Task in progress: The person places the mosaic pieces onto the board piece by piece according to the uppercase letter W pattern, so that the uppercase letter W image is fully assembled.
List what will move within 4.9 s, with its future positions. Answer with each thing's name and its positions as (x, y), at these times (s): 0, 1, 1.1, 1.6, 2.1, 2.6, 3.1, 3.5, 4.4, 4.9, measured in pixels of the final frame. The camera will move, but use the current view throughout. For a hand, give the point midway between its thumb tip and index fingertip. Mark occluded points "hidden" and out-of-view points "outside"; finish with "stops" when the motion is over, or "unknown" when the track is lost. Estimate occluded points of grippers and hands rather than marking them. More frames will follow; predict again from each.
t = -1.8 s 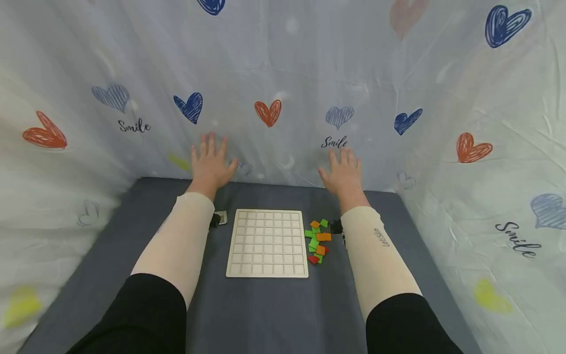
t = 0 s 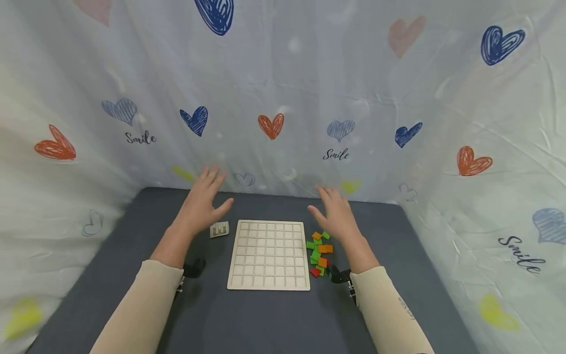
green square tile: (326, 235) (326, 235) (326, 235) (326, 235) (326, 235) (326, 234) (329, 230) (321, 226) (291, 235) (289, 242)
left hand: (226, 187) (229, 229) (229, 232) (230, 240) (232, 245) stops
right hand: (311, 197) (320, 219) (322, 220) (327, 221) (330, 232) (327, 237) (330, 233) (321, 228) (292, 236) (289, 242)

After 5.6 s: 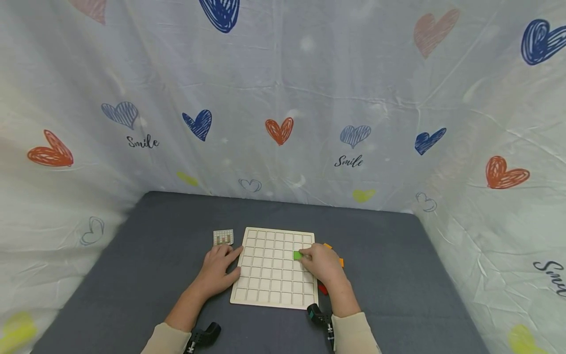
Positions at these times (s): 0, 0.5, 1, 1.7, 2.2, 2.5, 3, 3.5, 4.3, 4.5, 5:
orange square tile: (327, 246) (327, 246) (327, 246) (327, 246) (327, 247) (326, 246) (329, 238) (317, 239) (300, 256) (299, 261) (298, 266)
right hand: (298, 256) (299, 252) (310, 241) (324, 240) (327, 249) (327, 249) (330, 242) (317, 242) (301, 257) (298, 263) (298, 268)

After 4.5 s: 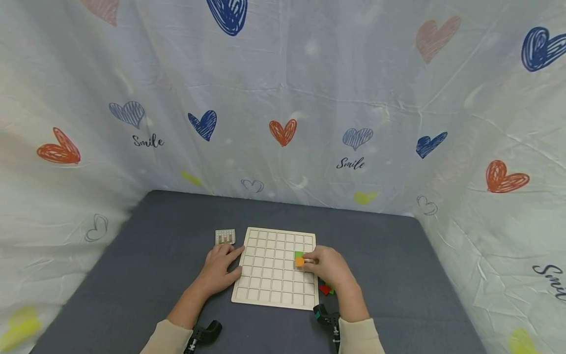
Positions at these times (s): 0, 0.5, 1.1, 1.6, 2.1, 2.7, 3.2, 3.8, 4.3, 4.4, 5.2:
right hand: (299, 263) (299, 268) (299, 267) (313, 254) (330, 248) (330, 252) (328, 252) (329, 255) (331, 256) (331, 256) (336, 252)

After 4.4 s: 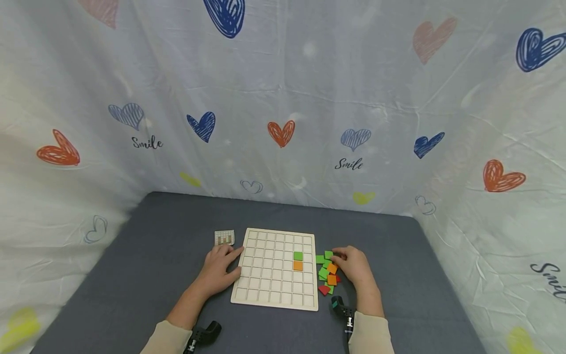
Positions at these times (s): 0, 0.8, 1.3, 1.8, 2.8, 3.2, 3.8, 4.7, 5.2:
green square tile: (328, 255) (333, 249) (326, 245) (309, 253) (298, 278) stops
right hand: (330, 256) (335, 252) (327, 249) (310, 257) (298, 278) (299, 278) (298, 278) (324, 265) (337, 277)

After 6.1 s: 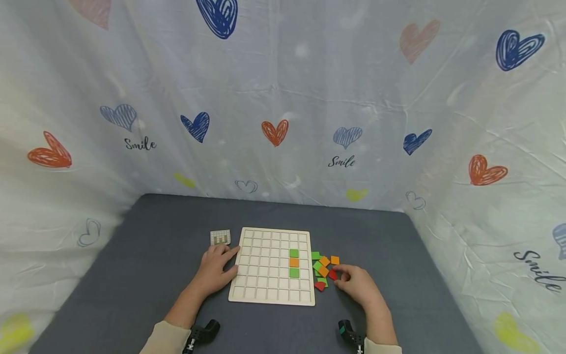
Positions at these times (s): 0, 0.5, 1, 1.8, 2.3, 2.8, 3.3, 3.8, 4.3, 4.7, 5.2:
red quarter-circle tile: (333, 275) (334, 274) (333, 266) (301, 271) (295, 284) stops
right hand: (330, 276) (331, 275) (330, 268) (298, 273) (293, 288) (292, 290) (288, 287) (288, 285) (292, 285) (301, 274) (324, 264)

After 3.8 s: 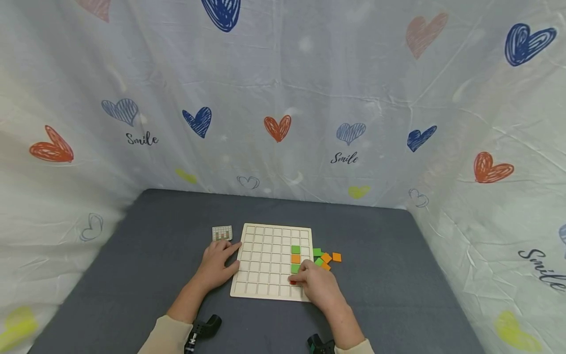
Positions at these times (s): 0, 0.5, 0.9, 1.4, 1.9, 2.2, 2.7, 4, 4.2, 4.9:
green square tile: (324, 278) (324, 278) (324, 278) (324, 278) (324, 278) (324, 278) (325, 280) (333, 265) (331, 262) (288, 275)
right hand: (289, 281) (293, 281) (302, 270) (326, 261) (328, 269) (325, 277) (324, 284) (335, 267) (332, 265) (290, 276)

